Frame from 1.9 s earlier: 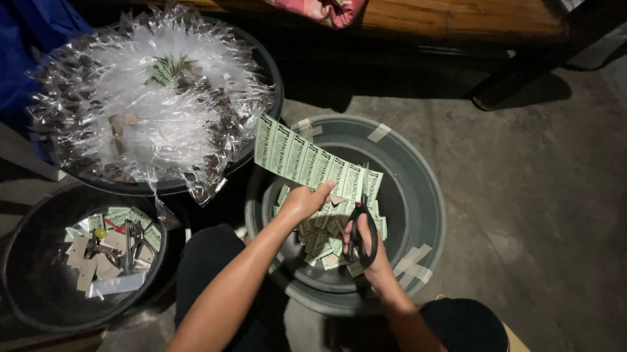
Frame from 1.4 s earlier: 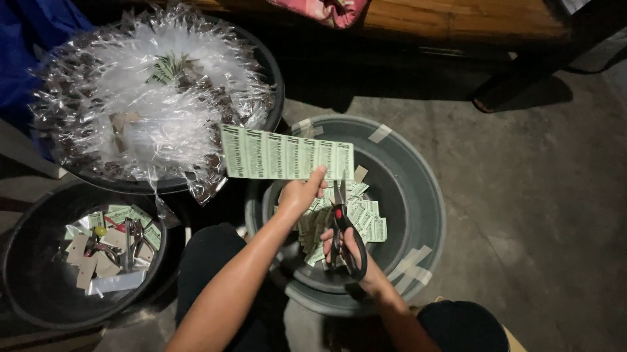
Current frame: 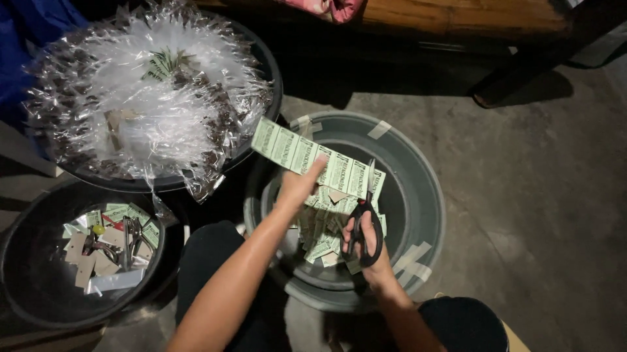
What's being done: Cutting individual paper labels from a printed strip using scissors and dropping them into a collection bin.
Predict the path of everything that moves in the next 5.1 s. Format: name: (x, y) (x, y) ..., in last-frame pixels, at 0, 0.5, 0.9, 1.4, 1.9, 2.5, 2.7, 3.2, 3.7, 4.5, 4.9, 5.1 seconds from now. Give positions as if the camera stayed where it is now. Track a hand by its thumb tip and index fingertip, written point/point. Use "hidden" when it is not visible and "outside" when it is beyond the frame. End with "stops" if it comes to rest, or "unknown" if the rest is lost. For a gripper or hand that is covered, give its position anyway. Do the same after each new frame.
black scissors with red pivot: (364, 213) (340, 220) (345, 216) (355, 217) (333, 224) (335, 221) (334, 221) (347, 217) (356, 214) (347, 216) (357, 214) (359, 213)
green printed label strip: (315, 163) (301, 153) (313, 158) (327, 174) (293, 156) (312, 164) (312, 163) (328, 178) (318, 154) (336, 169) (346, 179) (330, 168)
left hand: (337, 160)/(323, 169) (306, 152)/(298, 163) (316, 157)/(309, 197) (336, 171)/(303, 173) (307, 153)/(313, 190) (323, 163)/(323, 206) (323, 165)/(324, 207) (339, 181)/(322, 168) (310, 158)/(313, 177) (323, 169)/(323, 180) (333, 176)/(331, 190) (323, 170)/(326, 182)
right hand: (368, 211)/(347, 228) (349, 226)/(320, 238) (348, 223)/(332, 240) (358, 214)/(336, 230) (345, 231)/(315, 242) (344, 228)/(318, 244) (340, 228)/(323, 248) (352, 222)/(329, 236) (360, 219)/(338, 233) (352, 222)/(332, 237) (360, 213)/(338, 230) (360, 216)/(342, 232)

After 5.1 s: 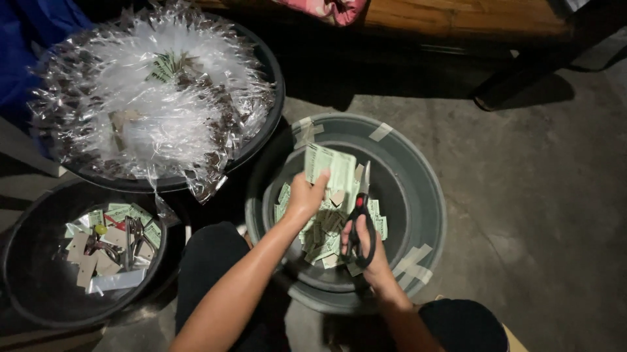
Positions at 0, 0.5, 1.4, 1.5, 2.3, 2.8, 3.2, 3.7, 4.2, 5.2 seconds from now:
black scissors with red pivot: (360, 212) (337, 220) (344, 217) (349, 215) (334, 222) (341, 217) (362, 215) (405, 234) (410, 271) (415, 207)
green printed label strip: (330, 167) (330, 165) (338, 175) (340, 180) (333, 170) (339, 178) (340, 191) hidden hidden hidden
green printed label strip: hidden hidden hidden hidden hidden hidden hidden hidden (312, 204) (316, 183)
left hand: (323, 169)/(326, 182) (328, 172)/(327, 169) (317, 165)/(318, 177) (322, 168)/(320, 173) (324, 164)/(312, 184) (332, 174)/(316, 189) (344, 187)/(332, 200) (306, 199)/(289, 199) (314, 214)/(312, 216) (325, 180)/(313, 183)
right hand: (360, 216)/(342, 232) (342, 227)/(321, 240) (347, 219)/(329, 238) (351, 218)/(331, 235) (339, 229)/(320, 243) (344, 224)/(330, 243) (363, 215)/(347, 234) (405, 242)/(381, 263) (409, 290)/(387, 290) (380, 212)/(391, 212)

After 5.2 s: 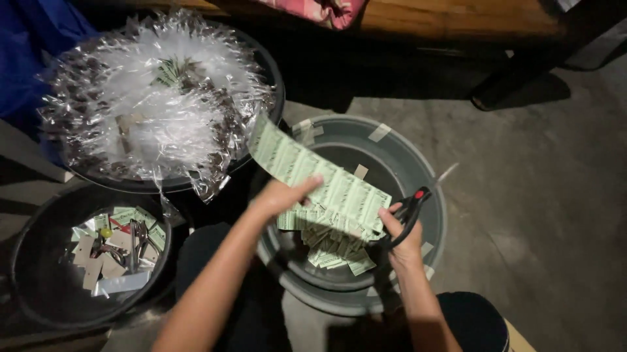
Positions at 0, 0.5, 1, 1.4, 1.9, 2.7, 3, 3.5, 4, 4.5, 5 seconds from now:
black scissors with red pivot: (413, 202) (352, 220) (354, 215) (356, 211) (347, 216) (345, 212) (352, 210) (343, 220) (342, 218) (349, 213) (362, 211)
green printed label strip: (317, 180) (305, 153) (315, 159) (320, 167) (297, 157) (312, 169) (314, 173) (296, 152) (310, 161) (322, 171) (329, 172)
left hand: (326, 176)/(314, 180) (310, 153)/(298, 163) (317, 158)/(312, 178) (319, 169)/(313, 188) (313, 158)/(315, 190) (328, 170)/(318, 196) (340, 184)/(328, 206) (313, 166)/(313, 181) (325, 174)/(326, 192) (333, 188)/(331, 201) (322, 162)/(313, 169)
right hand: (380, 208)/(391, 208) (356, 229)/(337, 239) (355, 222)/(345, 240) (357, 213)/(344, 233) (351, 220)/(333, 233) (348, 217)/(335, 238) (354, 209)/(338, 230) (347, 225)/(328, 236) (342, 222)/(331, 240) (351, 215)/(336, 232) (364, 209)/(346, 227)

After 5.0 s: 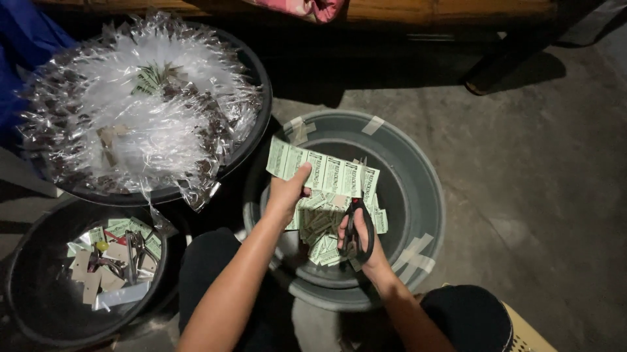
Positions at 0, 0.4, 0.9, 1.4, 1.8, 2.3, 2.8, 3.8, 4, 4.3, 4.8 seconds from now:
black scissors with red pivot: (356, 209) (342, 217) (339, 215) (345, 212) (340, 217) (331, 220) (336, 215) (330, 220) (331, 219) (337, 217) (349, 212)
green printed label strip: (319, 172) (296, 157) (313, 166) (324, 174) (300, 164) (311, 169) (321, 178) (317, 168) (320, 170) (330, 177) (326, 180)
left hand: (311, 163)/(303, 170) (292, 159)/(280, 168) (303, 165)/(304, 179) (313, 172)/(310, 186) (302, 165)/(299, 177) (313, 167)/(311, 181) (319, 177)/(317, 187) (305, 167)/(307, 175) (308, 169)/(309, 166) (317, 175)/(314, 164) (318, 177)/(322, 180)
right hand: (357, 207)/(340, 226) (348, 220)/(325, 232) (339, 219)/(327, 240) (346, 213)/(330, 233) (343, 219)/(326, 233) (336, 223)/(318, 243) (339, 217)/(325, 239) (333, 226)/(316, 238) (333, 224)/(322, 244) (340, 220)/(326, 239) (344, 215)/(335, 233)

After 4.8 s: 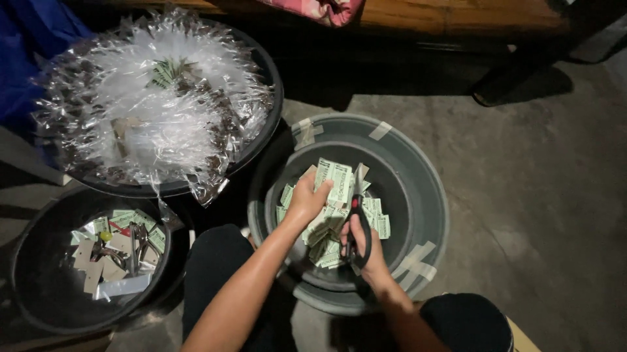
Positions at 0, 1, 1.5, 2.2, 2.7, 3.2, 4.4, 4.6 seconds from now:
black scissors with red pivot: (356, 213) (333, 224) (338, 222) (374, 221) (393, 268) (392, 233) (381, 222) (362, 220)
green printed label strip: hidden hidden hidden hidden (289, 220) (313, 190) (316, 156) (316, 156)
left hand: (327, 177)/(330, 181) (322, 171)/(317, 183) (329, 179)/(325, 191) (339, 195)/(326, 198) (297, 225)/(289, 233) (305, 210)/(307, 208) (321, 160)/(307, 174) (309, 159)/(306, 176)
right hand: (351, 216)/(341, 233) (337, 231)/(322, 248) (339, 228)/(329, 247) (376, 224)/(355, 244) (396, 287)/(374, 292) (391, 243)/(372, 267) (380, 217)/(362, 225) (370, 229)/(346, 239)

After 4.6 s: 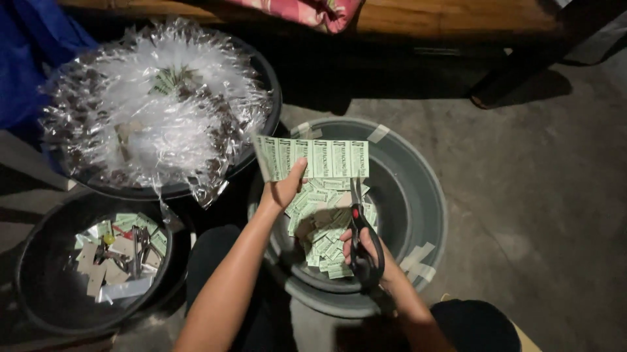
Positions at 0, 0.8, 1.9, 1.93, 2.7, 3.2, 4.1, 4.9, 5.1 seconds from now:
black scissors with red pivot: (358, 222) (358, 215) (347, 221) (347, 221) (348, 218) (348, 222) (340, 224) (346, 226) (336, 229)
green printed label strip: (312, 158) (322, 174) (311, 170) (311, 170) (318, 177) (300, 168) (318, 180) (305, 163) (309, 166)
left hand: (304, 162)/(303, 179) (314, 176)/(306, 185) (315, 172)/(315, 190) (315, 171)/(315, 189) (322, 179)/(319, 200) (317, 173)/(312, 192) (332, 184)/(327, 199) (294, 158)/(298, 173) (297, 161)/(301, 174)
right hand: (365, 230)/(343, 240) (361, 218)/(348, 238) (352, 226)/(331, 241) (352, 226)/(331, 240) (350, 221)/(337, 243) (350, 226)/(333, 242) (342, 228)/(328, 247) (352, 231)/(329, 245) (344, 236)/(323, 248)

